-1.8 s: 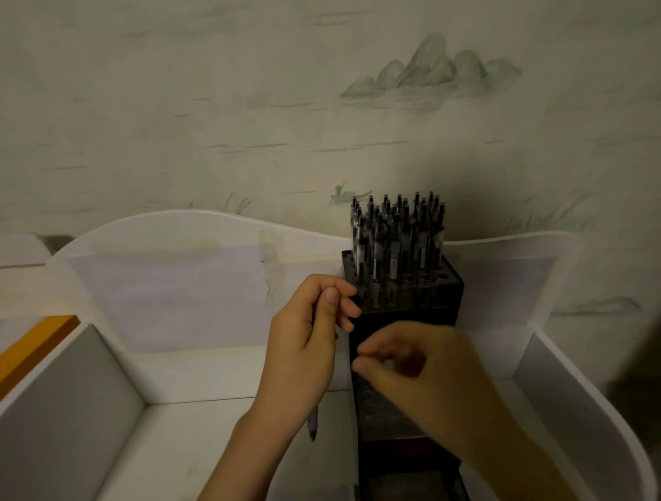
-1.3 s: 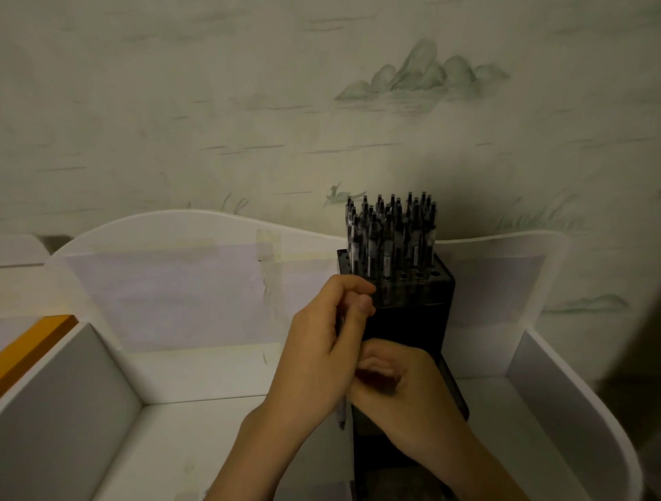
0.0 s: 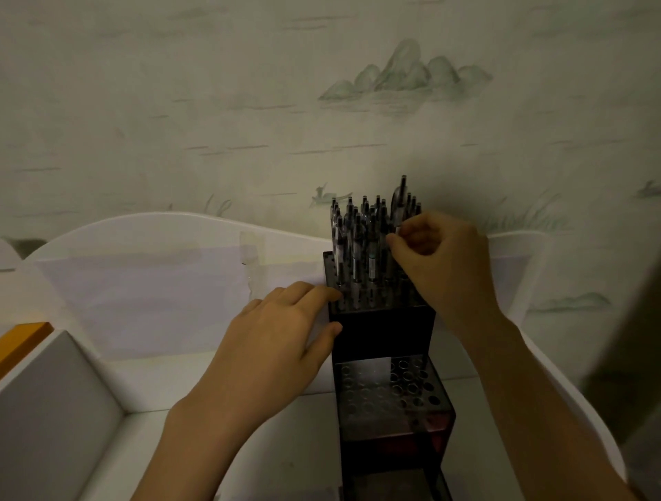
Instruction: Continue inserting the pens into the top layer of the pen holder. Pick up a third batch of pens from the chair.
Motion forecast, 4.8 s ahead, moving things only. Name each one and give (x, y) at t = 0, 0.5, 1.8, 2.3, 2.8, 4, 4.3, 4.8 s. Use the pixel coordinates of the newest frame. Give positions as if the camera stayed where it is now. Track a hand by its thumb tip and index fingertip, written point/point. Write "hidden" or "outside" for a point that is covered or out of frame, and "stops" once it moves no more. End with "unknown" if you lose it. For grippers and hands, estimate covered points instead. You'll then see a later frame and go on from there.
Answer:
black gel pen: (396, 229) (388, 255) (390, 260) hidden hidden hidden hidden hidden
left hand: (343, 317)/(346, 280) (345, 319)/(350, 283) (296, 354)/(295, 317) (101, 472)/(104, 411) outside outside outside outside
right hand: (390, 233)/(396, 231) (382, 251)/(390, 250) (297, 378)/(296, 335) (90, 484)/(90, 413) outside outside outside outside

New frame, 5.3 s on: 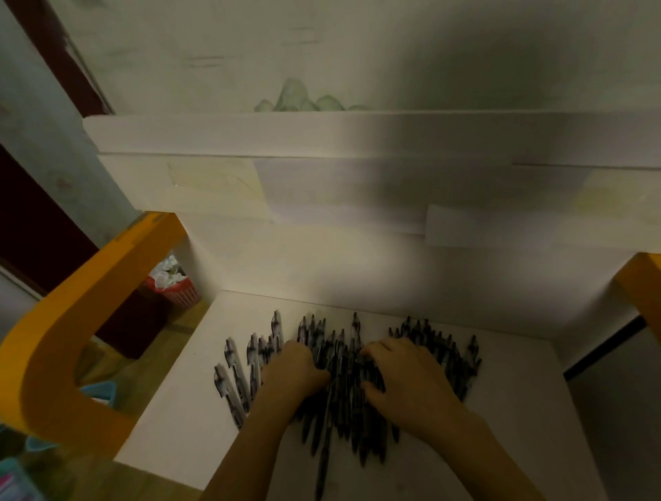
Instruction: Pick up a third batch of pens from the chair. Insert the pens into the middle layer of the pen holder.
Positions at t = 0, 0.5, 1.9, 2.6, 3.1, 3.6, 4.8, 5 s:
bunch of black gel pens: (305, 367) (308, 367) outside hidden hidden hidden hidden hidden
left hand: (323, 370)/(308, 370) (324, 373)/(310, 370) outside unknown
right hand: (358, 375)/(358, 345) (359, 375)/(360, 347) outside unknown

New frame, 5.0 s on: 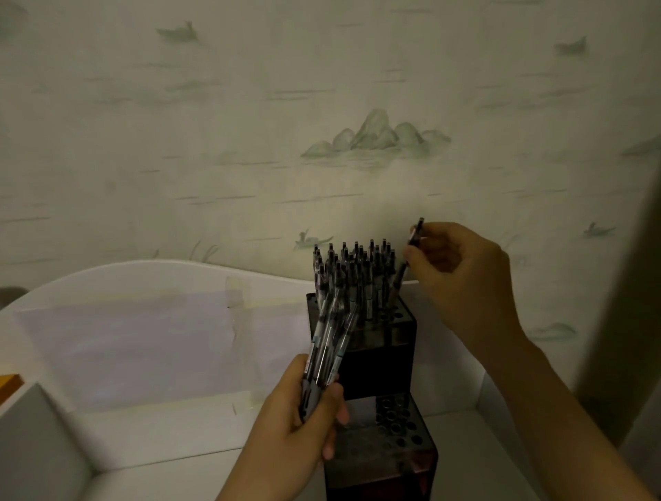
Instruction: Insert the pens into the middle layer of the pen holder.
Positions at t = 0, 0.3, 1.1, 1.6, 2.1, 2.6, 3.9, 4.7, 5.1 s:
bunch of black gel pens: (326, 351) (323, 349) (325, 352) (330, 351) (342, 364) (328, 362) (313, 330) (310, 345) (285, 374)
black gel pen: (404, 267) (394, 276) (385, 296) (391, 292) (391, 292) (391, 292) hidden hidden hidden
black gel pen: hidden hidden hidden hidden (367, 349) (433, 286) (394, 293) stops
left hand: (335, 381)/(339, 374) (335, 378)/(338, 367) (333, 381)/(336, 378) (338, 383)/(343, 378) (358, 390)/(367, 383) (341, 396)/(342, 387) (326, 363)/(330, 359) (326, 373)/(325, 369) (309, 398)/(311, 381)
right hand: (407, 245)/(414, 229) (392, 258)/(399, 239) (378, 285)/(386, 270) (386, 302)/(401, 278) (360, 366)/(357, 355) (437, 277)/(439, 271) (392, 284)/(397, 282) (380, 321)/(389, 307) (310, 366)/(312, 355)

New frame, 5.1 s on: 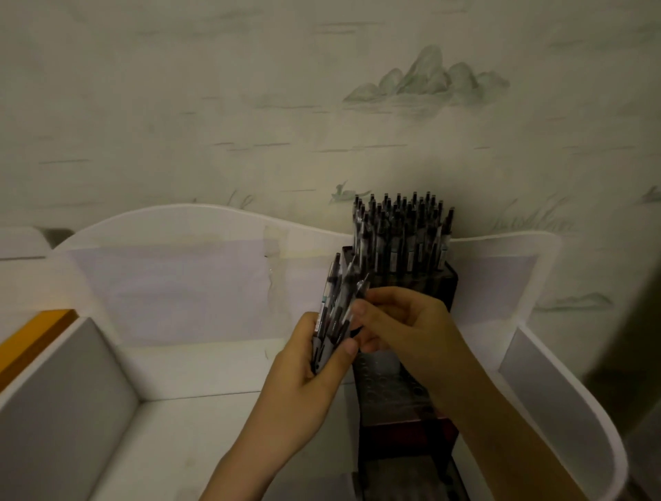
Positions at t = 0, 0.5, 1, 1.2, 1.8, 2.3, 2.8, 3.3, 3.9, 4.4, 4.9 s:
bunch of black gel pens: (332, 313) (299, 350) (293, 351) (290, 350) (294, 345) (313, 346) (320, 349) (308, 341) (305, 338) (308, 340) (323, 344)
black gel pen: (351, 312) (363, 333) (376, 328) (370, 329) (362, 338) stops
black gel pen: hidden hidden hidden hidden hidden hidden (334, 339) (405, 312) (382, 332) (377, 342) (379, 341)
left hand: (355, 336)/(356, 321) (315, 367)/(314, 375) (308, 371)/(308, 376) (305, 370)/(304, 375) (311, 367)/(310, 374) (333, 371)/(327, 372) (343, 368)/(348, 355) (309, 363)/(323, 370) (305, 359)/(320, 367) (311, 360)/(323, 367) (324, 364)/(342, 367)
right hand: (356, 307)/(355, 300) (381, 306)/(380, 301) (374, 314)/(388, 312) (367, 316)/(380, 315) (352, 338)/(366, 333) (345, 333)/(349, 328) (337, 337)/(346, 335) (401, 301)/(418, 301) (375, 326)/(393, 322) (369, 343)/(381, 335) (366, 346)/(364, 340)

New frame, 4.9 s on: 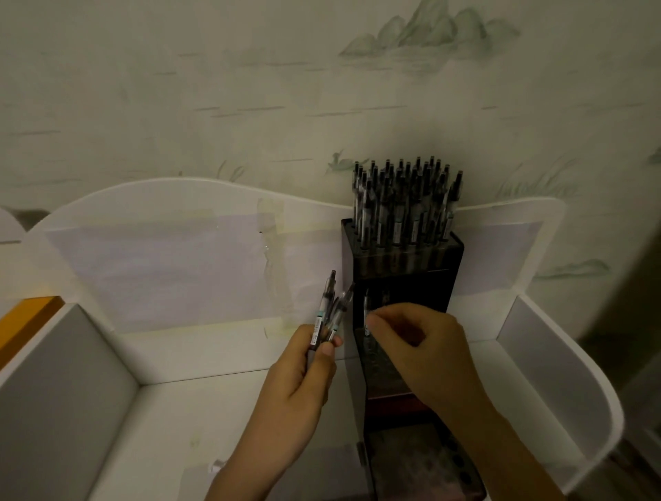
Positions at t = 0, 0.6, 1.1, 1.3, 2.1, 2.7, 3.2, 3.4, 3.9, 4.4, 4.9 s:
black gel pen: hidden (379, 319) (420, 295) (414, 299) (400, 313) stops
black gel pen: hidden (336, 322) (332, 319) (330, 317) (330, 315) (329, 319) (333, 322) (350, 324) (409, 306) (424, 298) (418, 300)
left hand: (329, 341)/(348, 342) (341, 343)/(361, 344) (336, 338)/(353, 336) (336, 336)/(352, 333) (335, 333)/(352, 328) (334, 338)/(351, 333) (321, 340)/(352, 342) (336, 343)/(371, 354) (377, 349)/(390, 334) (350, 331)/(348, 302) (348, 331)/(349, 297)
right hand: (371, 321)/(369, 314) (383, 307)/(375, 306) (420, 276)/(426, 272) (412, 286)/(418, 283) (391, 309)/(402, 303) (390, 309)/(396, 306) (393, 328)/(401, 323) (372, 335)/(361, 327) (410, 300)/(408, 299) (423, 287)/(426, 281) (416, 289)/(420, 287)

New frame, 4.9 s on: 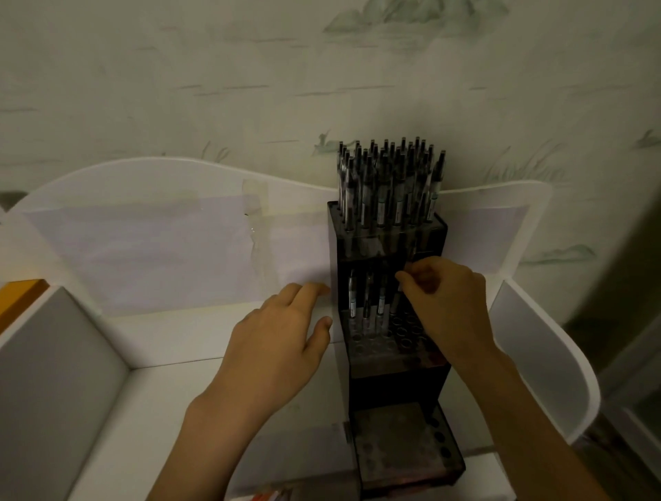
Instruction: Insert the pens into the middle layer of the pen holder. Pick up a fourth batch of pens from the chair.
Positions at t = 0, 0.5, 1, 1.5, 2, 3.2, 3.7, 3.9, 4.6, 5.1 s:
black gel pen: (402, 281) (396, 298) (397, 293) (397, 293) hidden hidden hidden hidden hidden hidden
left hand: (330, 310)/(332, 277) (331, 314)/(331, 280) (327, 319)/(326, 288) (210, 397)/(208, 360) outside outside outside outside outside outside
right hand: (400, 270)/(405, 268) (392, 293)/(397, 290) (347, 339)/(355, 311) (218, 411)/(215, 363) outside outside outside outside outside outside

